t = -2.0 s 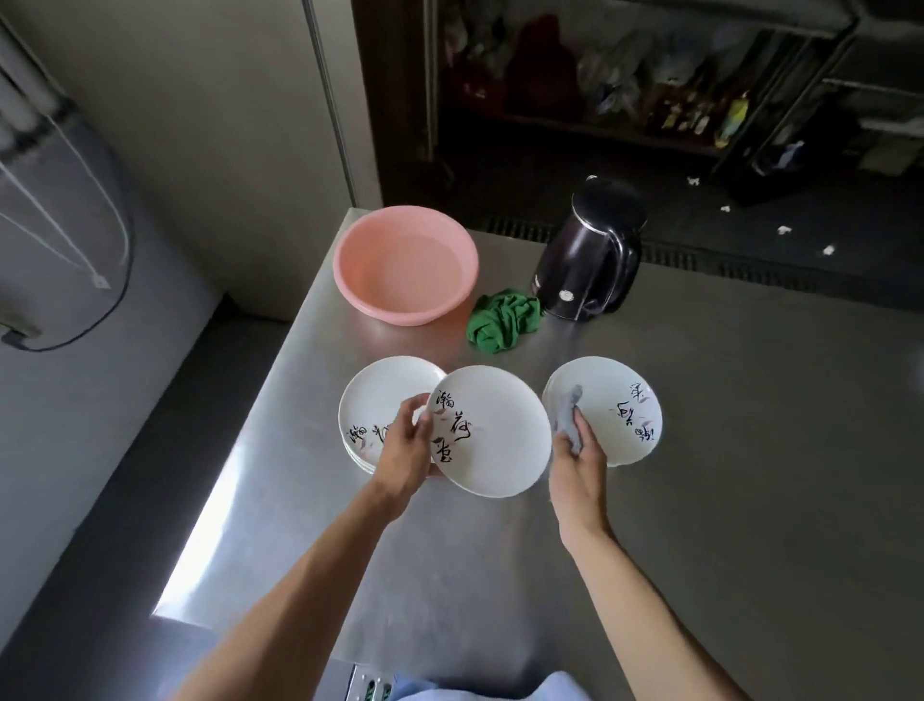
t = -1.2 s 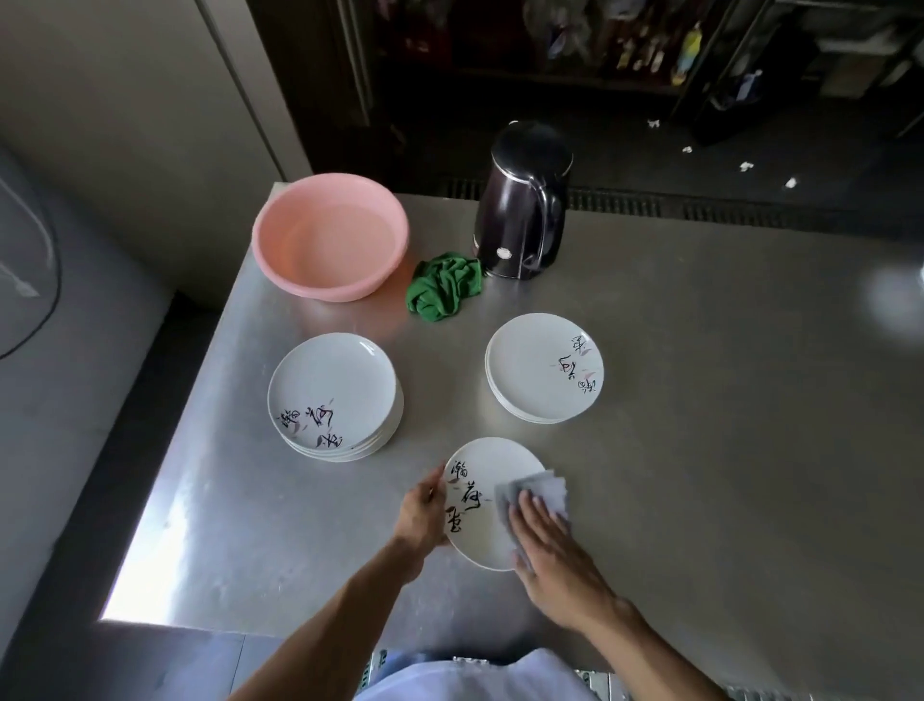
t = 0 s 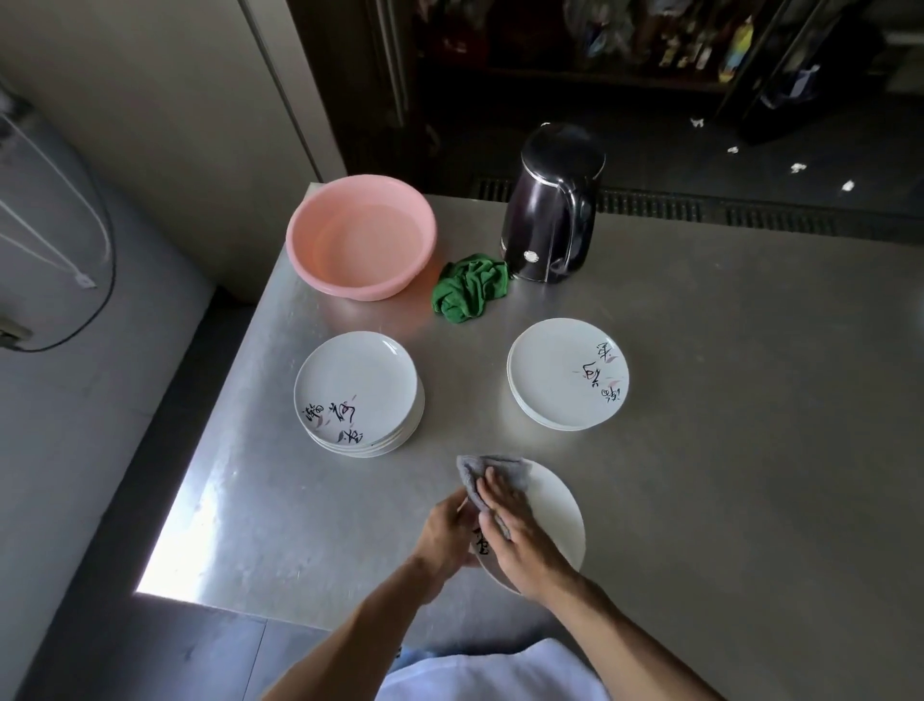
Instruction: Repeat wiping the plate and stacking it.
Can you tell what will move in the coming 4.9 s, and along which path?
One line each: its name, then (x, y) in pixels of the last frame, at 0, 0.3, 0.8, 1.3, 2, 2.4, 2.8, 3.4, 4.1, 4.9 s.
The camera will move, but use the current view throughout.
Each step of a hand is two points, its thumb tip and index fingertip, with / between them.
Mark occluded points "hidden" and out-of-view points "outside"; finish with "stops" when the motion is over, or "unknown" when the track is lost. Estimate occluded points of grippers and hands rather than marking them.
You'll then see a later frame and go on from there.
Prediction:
white plate with black calligraphy: (527, 525) (511, 513) (520, 516) (507, 521) (507, 521) (501, 520) (491, 525) (482, 506) (494, 523) (498, 525)
grey wiping cloth: (489, 483) (511, 474) (480, 482) (515, 483) (466, 483) (484, 485) (474, 487) (540, 484) (490, 494) (474, 489)
left hand: (477, 502)/(496, 491) (476, 508)/(464, 511) (479, 517)/(494, 502) (472, 523)/(468, 493) (470, 512)/(460, 500) (463, 520)/(474, 495) (458, 512)/(449, 501) (446, 523)/(445, 485) (452, 521)/(465, 496) (453, 517)/(468, 492)
right hand: (483, 512)/(482, 474) (490, 490)/(493, 465) (475, 513)/(474, 478) (492, 504)/(501, 473) (468, 508)/(462, 480) (476, 508)/(482, 476) (464, 517)/(471, 482) (512, 493)/(537, 475) (477, 521)/(487, 480) (470, 521)/(476, 477)

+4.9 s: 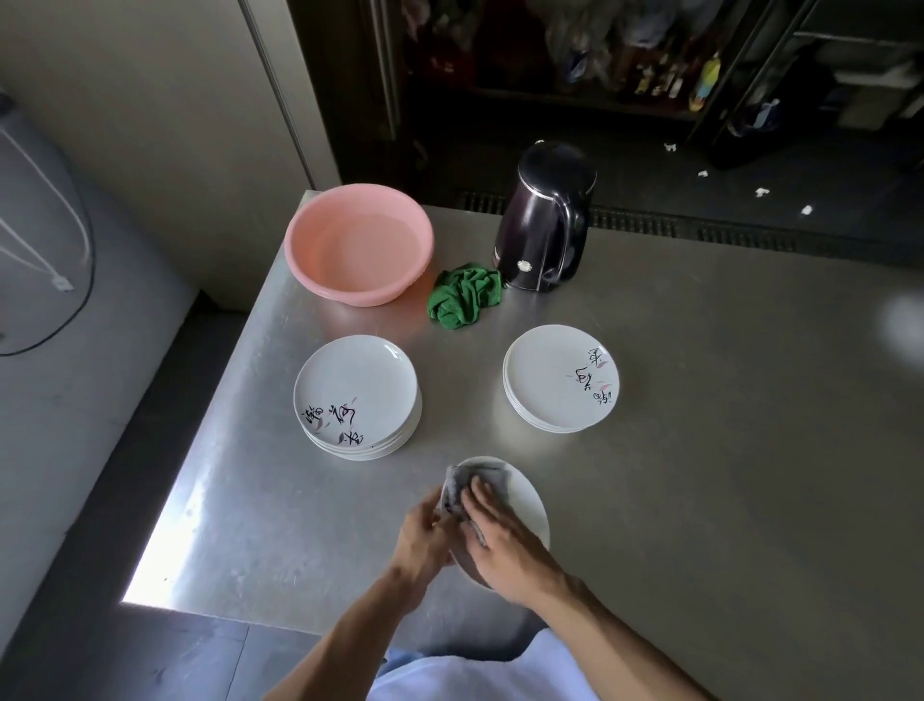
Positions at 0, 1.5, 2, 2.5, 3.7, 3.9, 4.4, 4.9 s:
grey wiping cloth: (474, 489) (576, 482) (536, 495) (494, 466) (506, 463) (454, 478) (519, 464) (527, 477)
left hand: (455, 515)/(469, 491) (465, 498)/(471, 510) (462, 498)/(479, 499) (483, 505)/(494, 500) (467, 519)/(471, 497) (473, 524)/(481, 503) (481, 513)/(487, 487) (468, 529)/(471, 504)
right hand: (470, 520)/(474, 477) (567, 484)/(564, 468) (508, 525)/(523, 480) (483, 495)/(483, 457) (498, 472)/(500, 437) (459, 515)/(447, 481) (507, 471)/(521, 441) (509, 475)/(526, 450)

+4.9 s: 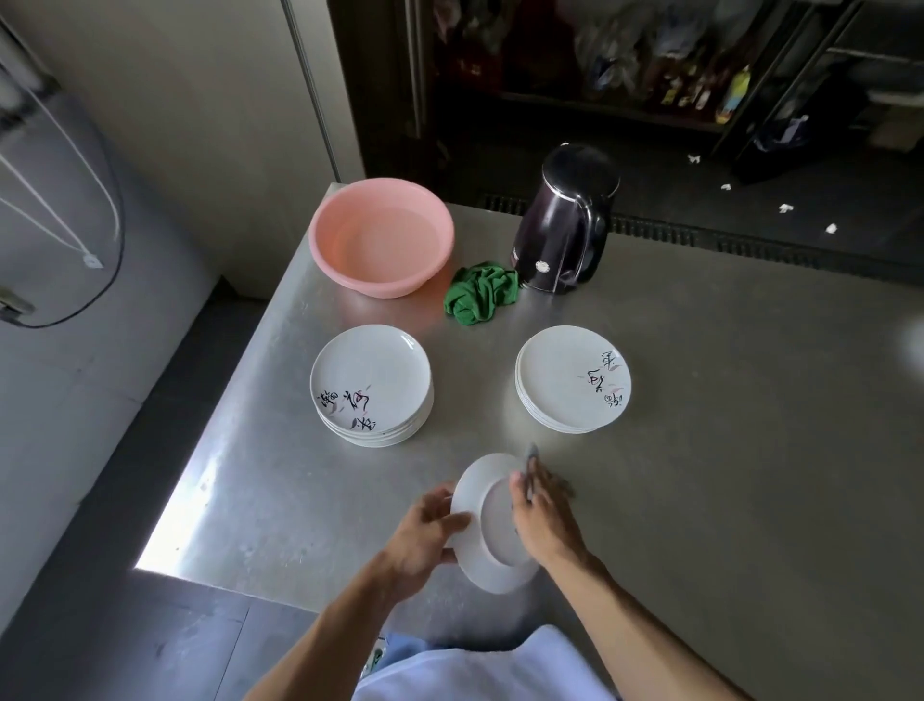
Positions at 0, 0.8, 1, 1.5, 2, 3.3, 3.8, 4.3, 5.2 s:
white plate with black calligraphy: (500, 523) (493, 526) (499, 533) (502, 507) (498, 500) (497, 515) (486, 500) (512, 491) (519, 469)
grey wiping cloth: (534, 474) (530, 476) (467, 479) (470, 472) (523, 459) (500, 460) (499, 478) (580, 474) (556, 434)
left hand: (474, 520)/(478, 496) (476, 516)/(487, 488) (481, 526)/(488, 507) (482, 514)/(491, 497) (481, 521)/(475, 506) (488, 516)/(497, 498) (473, 491)/(481, 470) (453, 473)/(469, 480) (468, 443)/(489, 437)
right hand: (517, 471)/(535, 447) (515, 476)/(528, 445) (465, 535)/(457, 490) (471, 506)/(461, 469) (520, 468)/(525, 442) (498, 473)/(496, 439) (491, 502)/(501, 461) (563, 470)/(564, 485) (522, 460)/(533, 420)

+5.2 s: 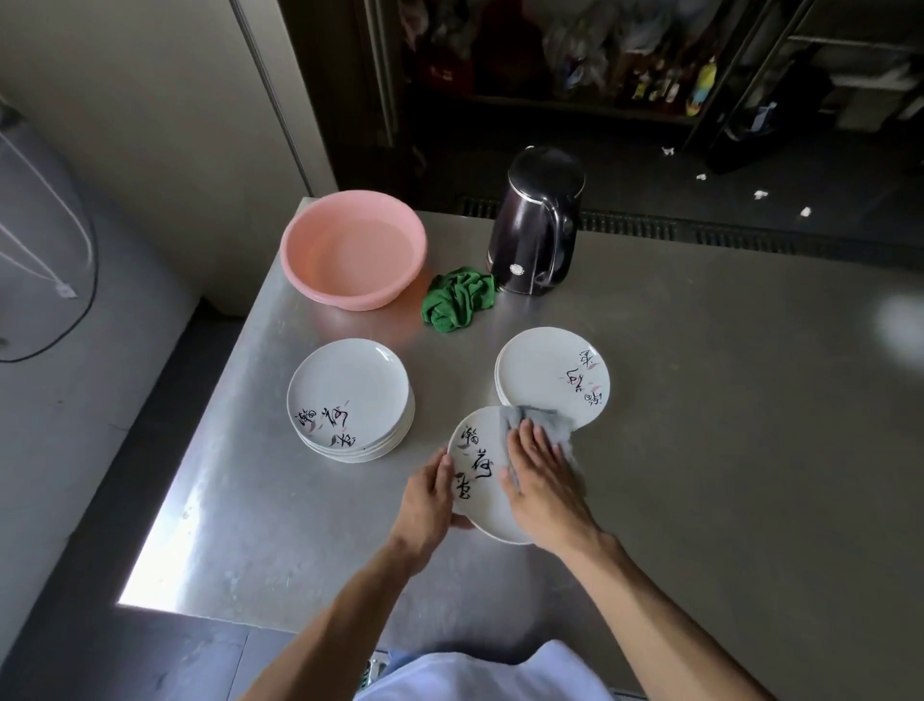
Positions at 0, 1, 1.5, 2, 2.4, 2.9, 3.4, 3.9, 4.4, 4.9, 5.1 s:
white plate with black calligraphy: (502, 474) (553, 379) stops
white plate with black calligraphy: (348, 395) (348, 395) (348, 395) (349, 396) (419, 412) (508, 509) (518, 522) (520, 514) (506, 513) (513, 537) (521, 536)
grey wiping cloth: (537, 437) (556, 488) (448, 439) (414, 421) (468, 385) (504, 512) (516, 520) (523, 508) (531, 511) (547, 493) (493, 499)
left hand: (448, 452)/(469, 445) (507, 400)/(513, 384) (367, 391)/(356, 367) (290, 411)/(298, 399) (364, 401)/(372, 385) (453, 482)/(471, 469) (468, 488)/(485, 475) (473, 485)/(486, 469) (460, 488)/(469, 471) (464, 505)/(477, 489) (468, 507)/(486, 493)
right hand: (504, 465)/(514, 425) (574, 473)/(560, 490) (457, 402)/(445, 404) (407, 384)/(401, 379) (451, 410)/(463, 371) (501, 564)/(491, 521) (511, 569)/(502, 522) (513, 552)/(509, 506) (514, 554)/(515, 507) (510, 522)/(523, 482) (486, 547)/(480, 495)

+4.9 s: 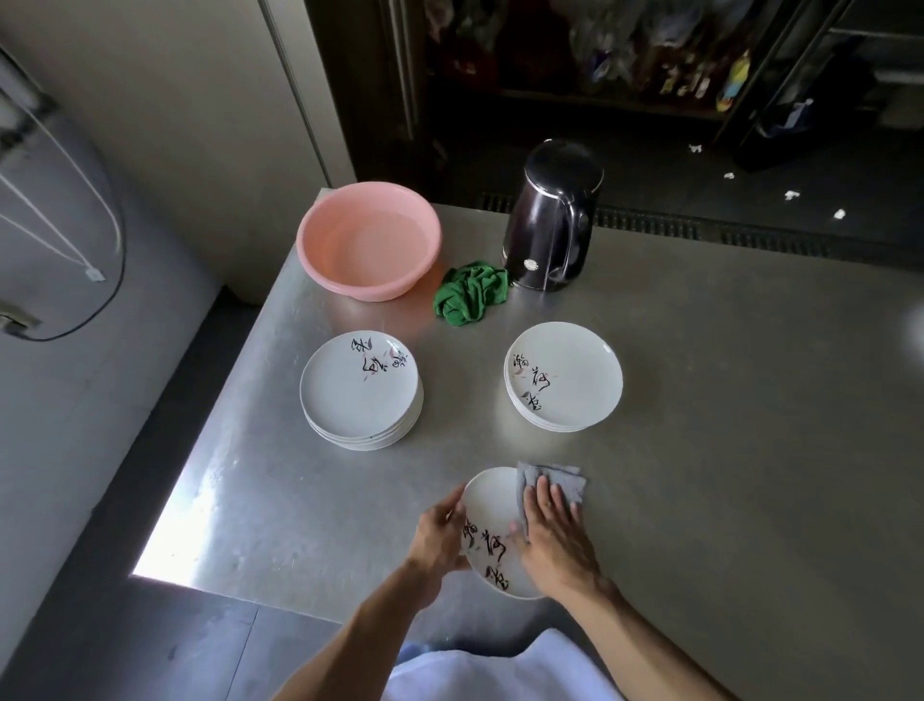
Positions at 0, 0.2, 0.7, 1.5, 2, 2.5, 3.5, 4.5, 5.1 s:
white plate with black calligraphy: (515, 532) (523, 531) (501, 528) (499, 531) (502, 527) (495, 524) (501, 529) (484, 504) (503, 495)
grey wiping cloth: (552, 490) (496, 493) (535, 488) (533, 490) (479, 485) (515, 488) (472, 487) (515, 506) (567, 477)
left hand: (467, 497)/(481, 483) (470, 500)/(490, 487) (457, 522)/(461, 497) (456, 520)/(470, 495) (463, 515)/(454, 513) (449, 527)/(468, 500) (455, 511)/(448, 514) (442, 485)/(438, 464) (445, 479)/(462, 487)
right hand: (512, 517)/(528, 478) (487, 541)/(483, 489) (498, 517)/(515, 476) (498, 520)/(511, 476) (476, 521)/(467, 474) (491, 518)/(501, 475) (463, 522)/(462, 481) (478, 529)/(496, 488) (540, 474)/(543, 471)

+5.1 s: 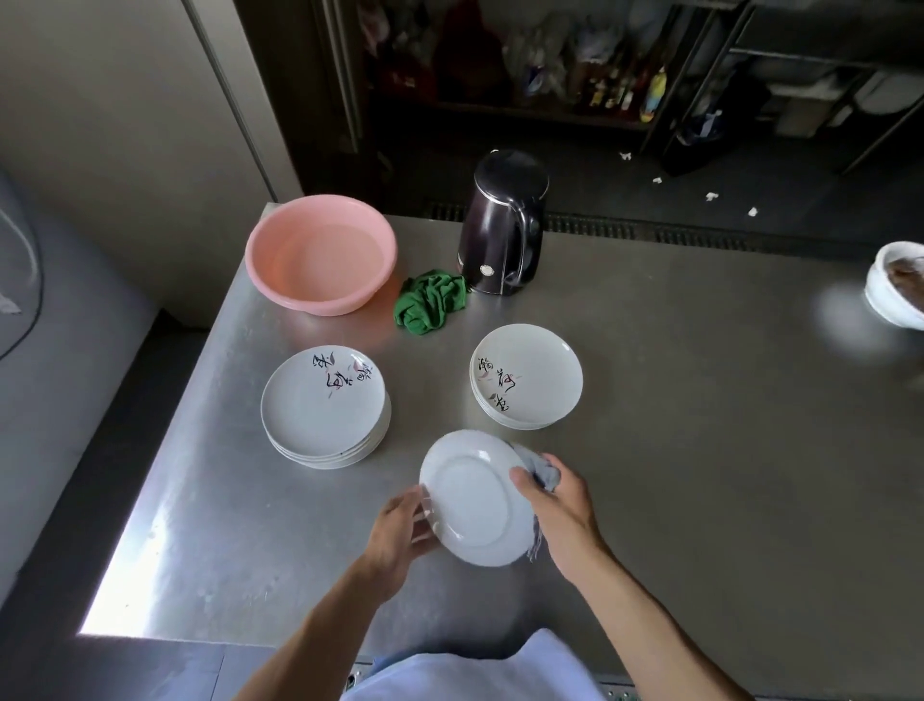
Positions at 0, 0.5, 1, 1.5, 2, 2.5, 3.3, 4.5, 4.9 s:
white plate with black calligraphy: (479, 497) (482, 514) (487, 512) (484, 517) (481, 523) (480, 517) (473, 516) (483, 542) (467, 512)
grey wiping cloth: (540, 473) (482, 492) (445, 484) (490, 454) (493, 460) (504, 459) (496, 460) (472, 472) (465, 473)
left hand: (420, 488)/(438, 494) (436, 502)/(443, 512) (448, 512)/(459, 501) (450, 506)/(460, 506) (447, 514)/(450, 501) (452, 522)/(449, 507) (450, 524)/(447, 501) (457, 530)/(458, 518) (442, 513)/(448, 493)
right hand: (514, 472)/(517, 469) (467, 533)/(466, 488) (441, 521)/(439, 482) (478, 479)/(479, 453) (483, 482)/(488, 450) (492, 475)/(498, 451) (488, 475)/(493, 446) (472, 495)/(473, 467) (458, 502)/(454, 467)

